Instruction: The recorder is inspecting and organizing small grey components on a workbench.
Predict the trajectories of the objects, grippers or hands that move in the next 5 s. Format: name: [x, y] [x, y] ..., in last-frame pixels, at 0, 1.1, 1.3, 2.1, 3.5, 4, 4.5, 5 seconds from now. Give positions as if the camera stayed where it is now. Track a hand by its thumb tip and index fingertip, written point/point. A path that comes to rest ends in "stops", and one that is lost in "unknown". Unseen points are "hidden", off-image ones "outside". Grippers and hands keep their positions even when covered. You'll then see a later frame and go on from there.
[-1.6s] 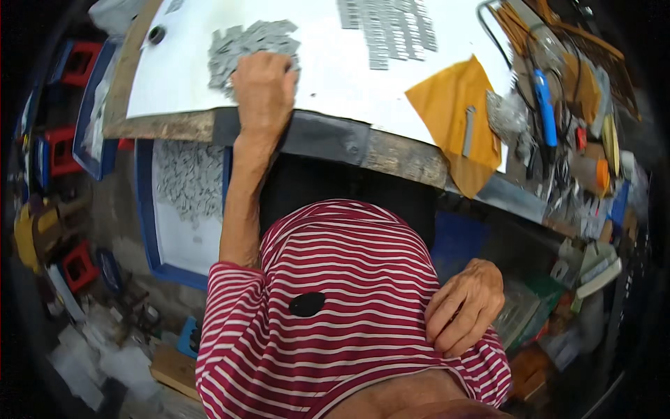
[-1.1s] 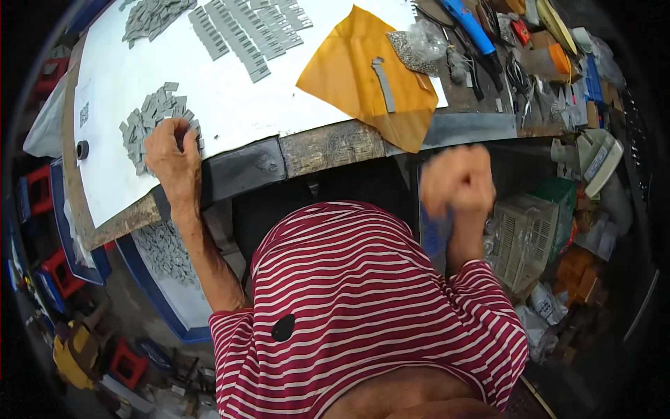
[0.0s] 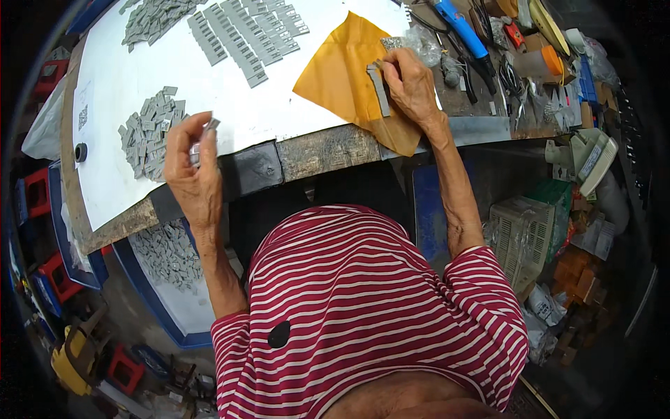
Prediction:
small grey plate: [210, 126] [285, 111] [285, 108] hidden [289, 109] [290, 112] [291, 114] [296, 119]
tiny metal clip: hidden [291, 106] [289, 105] [290, 98] [296, 106] [300, 102] [305, 106] [306, 114]
left hand: [209, 131]/[209, 117] [286, 110]/[293, 109] [282, 108]/[289, 110] [285, 104]/[288, 105] [288, 109]/[295, 109] [289, 111]/[295, 106] [293, 119]/[298, 101] [290, 118]/[301, 109]
right hand: [387, 64]/[391, 62] [301, 108]/[300, 103] [299, 104]/[300, 100] [295, 97]/[294, 99] [302, 111]/[302, 105] [304, 104]/[308, 105] [310, 103]/[312, 108] [310, 112]/[314, 117]

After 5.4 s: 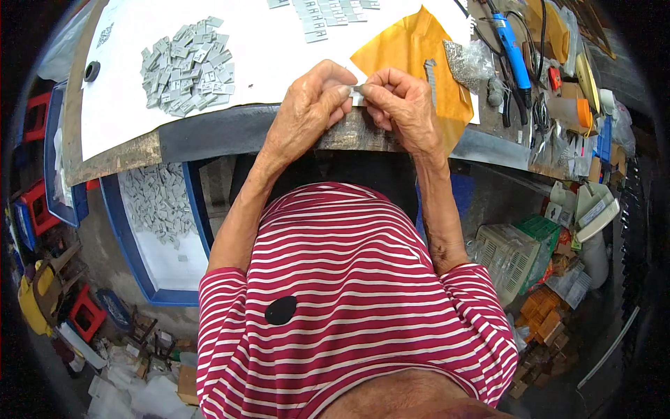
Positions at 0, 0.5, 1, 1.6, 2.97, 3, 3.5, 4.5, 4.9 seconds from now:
small grey plate: [350, 91] [350, 93] [350, 89] [350, 89] [281, 21] [281, 21] [283, 15] stops
left hand: [344, 87]/[353, 87] [345, 86]/[353, 87] [350, 97]/[352, 88] [347, 95]/[350, 80] [283, 27]/[279, 18] [283, 27]/[280, 18] [281, 21]/[278, 15] [286, 37]/[288, 28] [285, 66]/[289, 59]
right hand: [365, 88]/[365, 92] [361, 87]/[359, 90] [364, 86]/[365, 88] [365, 84]/[361, 88] [358, 92]/[355, 86] [358, 92]/[355, 87] [358, 93]/[356, 87] [436, 67]/[433, 62] [439, 63]/[439, 59]

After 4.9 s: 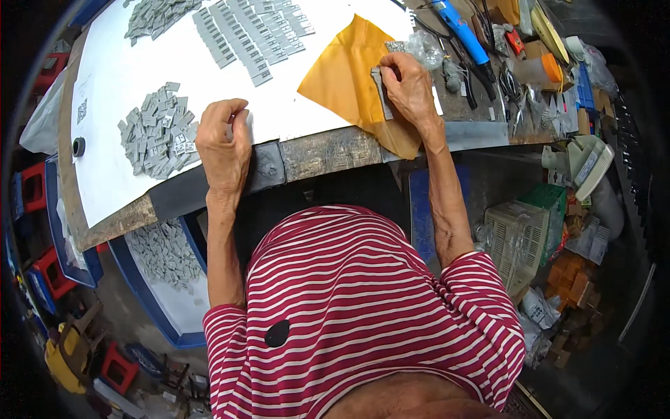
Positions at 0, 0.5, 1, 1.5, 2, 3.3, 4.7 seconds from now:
tiny metal clip: hidden hidden hidden [317, 101] [305, 104] [306, 110] [313, 114]
left hand: [241, 114]/[242, 107] [242, 118]/[243, 111] [242, 119]/[244, 110] [310, 105]/[313, 91] [300, 109]/[300, 106] [294, 106]/[298, 119] [304, 112]/[303, 120]
right hand: [387, 66]/[387, 62] [386, 67]/[389, 65] [392, 67]/[395, 65] [330, 97]/[320, 100] [317, 101]/[309, 108] [316, 102]/[313, 114] [317, 107]/[322, 118]

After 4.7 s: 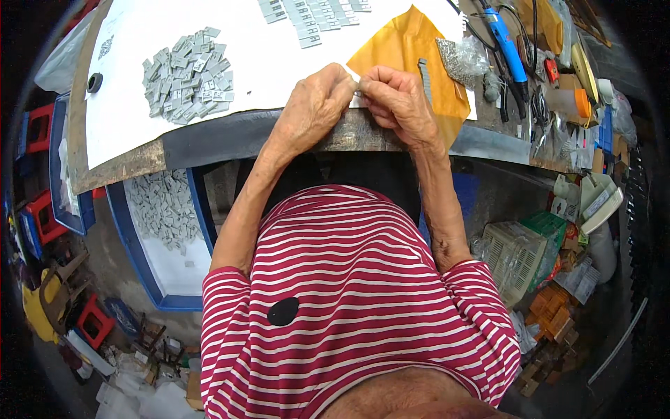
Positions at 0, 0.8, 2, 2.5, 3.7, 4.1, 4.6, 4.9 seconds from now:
small grey plate: hidden hidden hidden hidden [258, 61] [323, 83] [324, 89] [326, 92]
tiny metal clip: [357, 88] [349, 82] [354, 81] hidden [332, 102] [339, 91] stops
left hand: [348, 84]/[344, 93] [339, 73]/[336, 86] [343, 73]/[342, 83] [343, 76]/[337, 87] [260, 61]/[261, 54] [321, 85]/[333, 70] [325, 98]/[330, 61] [324, 101]/[331, 63]
right hand: [363, 81]/[366, 94] [390, 70]/[394, 77] [362, 80]/[357, 89] [354, 85]/[354, 92] [338, 102]/[339, 109] [344, 93]/[345, 98] stops

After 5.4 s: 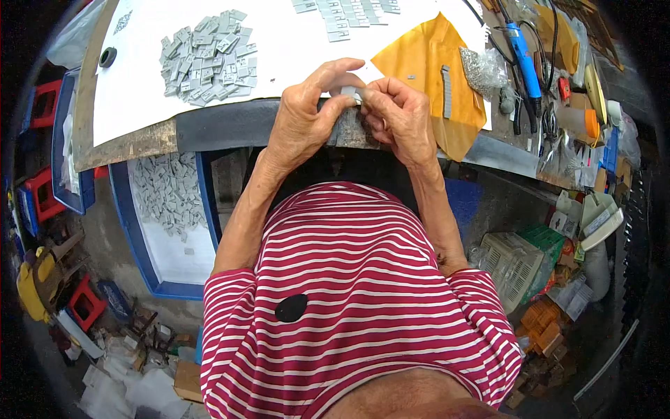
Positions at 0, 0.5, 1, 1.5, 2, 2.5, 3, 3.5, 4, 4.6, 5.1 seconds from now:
small grey plate: [351, 94] [349, 92] [341, 86] [307, 20] [308, 25] [308, 23] [305, 18] stops
tiny metal clip: [410, 76] [410, 76] [410, 76] [410, 76] [410, 76] [410, 76] [410, 76] [405, 79] [403, 79] [405, 77] [393, 76]
left hand: [349, 101]/[360, 64] [344, 99]/[356, 70] [335, 93]/[337, 77] [307, 28]/[300, 17] [306, 32]/[300, 22] [305, 27]/[300, 20] [303, 17]/[299, 12] [309, 28]/[311, 21] [390, 71]/[397, 65] [399, 75]/[397, 73] [336, 60]/[336, 54]
right hand: [367, 91]/[364, 98] [365, 91]/[363, 98] [362, 80]/[356, 86] [364, 98]/[357, 101] [373, 111]/[368, 112] [403, 116]/[397, 115] [435, 75]/[432, 76] [412, 79]/[415, 77] [411, 81]/[417, 80] [413, 80]/[416, 78] [403, 79]/[404, 79]

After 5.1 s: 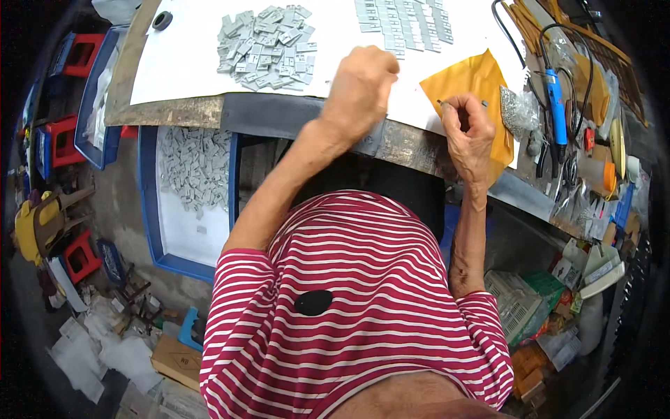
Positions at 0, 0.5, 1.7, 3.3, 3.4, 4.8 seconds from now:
small grey plate: hidden hidden [411, 100] [408, 114] [409, 114] [367, 47]
tiny metal clip: [441, 103] [423, 106] [429, 106] hidden hidden hidden
left hand: [390, 76]/[392, 71] [311, 49]/[312, 39] [412, 99]/[417, 98] [407, 105]/[414, 106] [407, 105]/[413, 106] [365, 51]/[362, 39]
right hand: [447, 107]/[449, 107] [431, 110]/[433, 110] [433, 109]/[428, 113] [418, 112]/[414, 118] [419, 111]/[415, 117] [426, 120]/[417, 120]

